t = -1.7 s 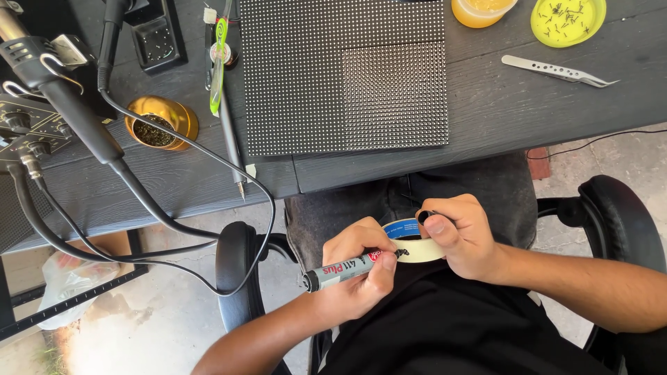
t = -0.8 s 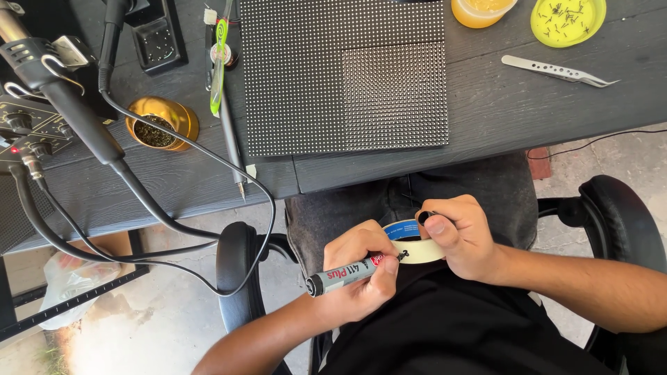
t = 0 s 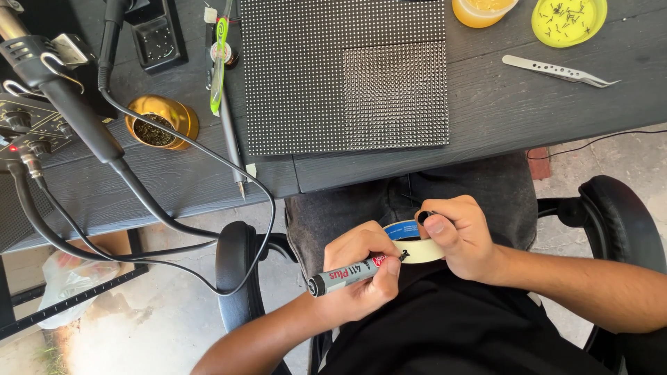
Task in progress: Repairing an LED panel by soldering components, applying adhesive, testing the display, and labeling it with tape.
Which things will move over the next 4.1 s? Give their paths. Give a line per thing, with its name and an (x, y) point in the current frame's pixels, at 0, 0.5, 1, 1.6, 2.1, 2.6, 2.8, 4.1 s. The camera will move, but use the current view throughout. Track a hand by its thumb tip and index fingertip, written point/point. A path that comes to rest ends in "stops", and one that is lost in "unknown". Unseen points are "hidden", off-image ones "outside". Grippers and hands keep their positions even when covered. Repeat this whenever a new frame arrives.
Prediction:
left hand: (397, 258)/(394, 259) (397, 255)/(394, 254) (391, 252)/(390, 252) (384, 255)/(388, 246) (401, 256)/(398, 254) (400, 253)/(397, 252) (403, 254)/(402, 255) (410, 260)/(405, 260)

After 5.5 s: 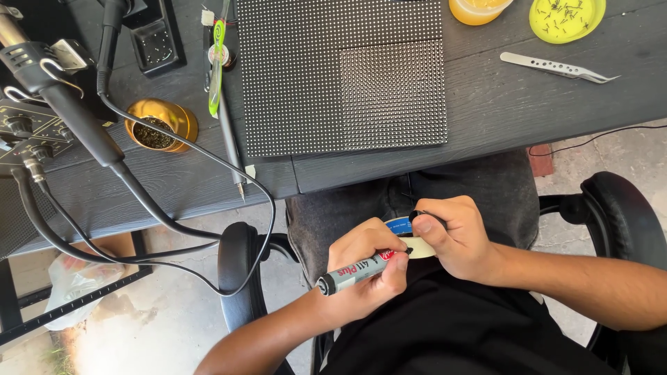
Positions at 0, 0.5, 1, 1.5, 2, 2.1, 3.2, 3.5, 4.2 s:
grey permanent marker: (357, 272) (366, 277) (363, 280) (340, 271) (340, 248) (340, 250) (73, 199) (78, 222) (78, 222)
roll of masking tape: (411, 239) (413, 239) (411, 239) (407, 241) (402, 247) (398, 254) (402, 221) (408, 183) (421, 180)
black marker cap: (418, 216) (418, 216) (418, 217) (417, 217) (409, 224) (404, 232) hidden hidden hidden
left hand: (405, 253)/(400, 253) (410, 254)/(405, 258) (409, 256)/(405, 258) (388, 256)/(389, 244) (344, 235)/(382, 230) (349, 236)/(382, 233) (68, 216)/(46, 193) (285, 242)/(263, 212) (405, 241)/(377, 202)
right hand: (419, 218)/(431, 241) (418, 219)/(433, 242) (417, 220)/(436, 241) (420, 219)/(428, 242) (423, 217)/(414, 247) (414, 222)/(412, 252) (421, 247)/(402, 216) (430, 226)/(422, 192) (438, 217)/(441, 197)

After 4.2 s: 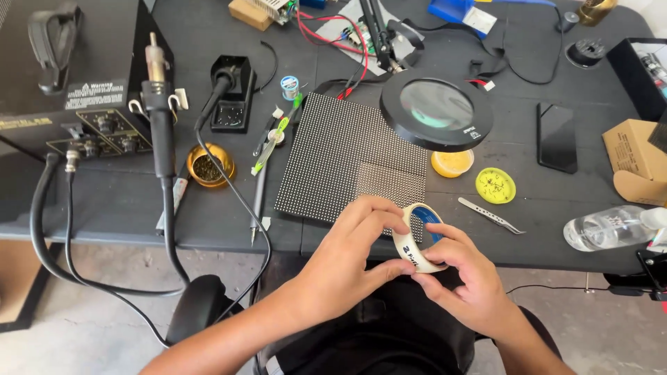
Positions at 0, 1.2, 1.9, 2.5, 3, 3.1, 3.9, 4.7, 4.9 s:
roll of masking tape: (421, 237) (411, 240) (407, 239) (406, 240) (405, 240) (405, 239) (409, 264) (408, 285) (406, 287)
left hand: (412, 266)/(404, 232) (394, 268)/(391, 243) (388, 266)/(385, 242) (388, 267)/(385, 243) (388, 267)/(383, 239) (388, 267)/(383, 240) (380, 255)/(384, 250) (387, 274)/(390, 272) (390, 273)/(378, 274)
right hand: (420, 275)/(425, 261) (412, 276)/(417, 265) (410, 273)/(416, 258) (409, 272)/(415, 259) (409, 273)/(415, 259) (409, 274)/(415, 259) (434, 278)/(436, 253) (435, 280)/(424, 266) (431, 275)/(417, 267)

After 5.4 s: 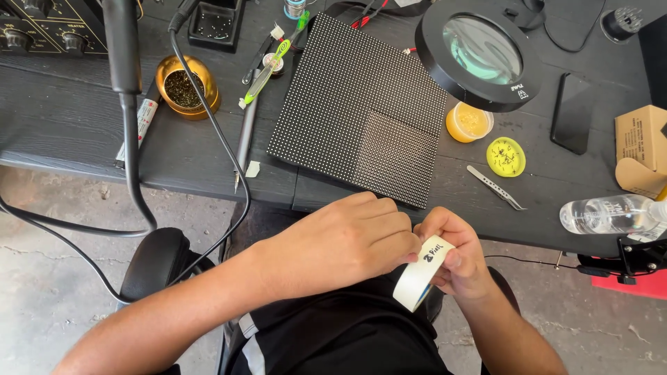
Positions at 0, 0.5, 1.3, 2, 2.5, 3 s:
roll of masking tape: (423, 273) (422, 271) (419, 270) (427, 271) (423, 269) (438, 269)
left hand: (413, 247)/(390, 254) (406, 240)/(396, 252) (414, 253)/(382, 257) (418, 262)/(410, 257) (417, 257)/(404, 251) (436, 254)/(421, 253)

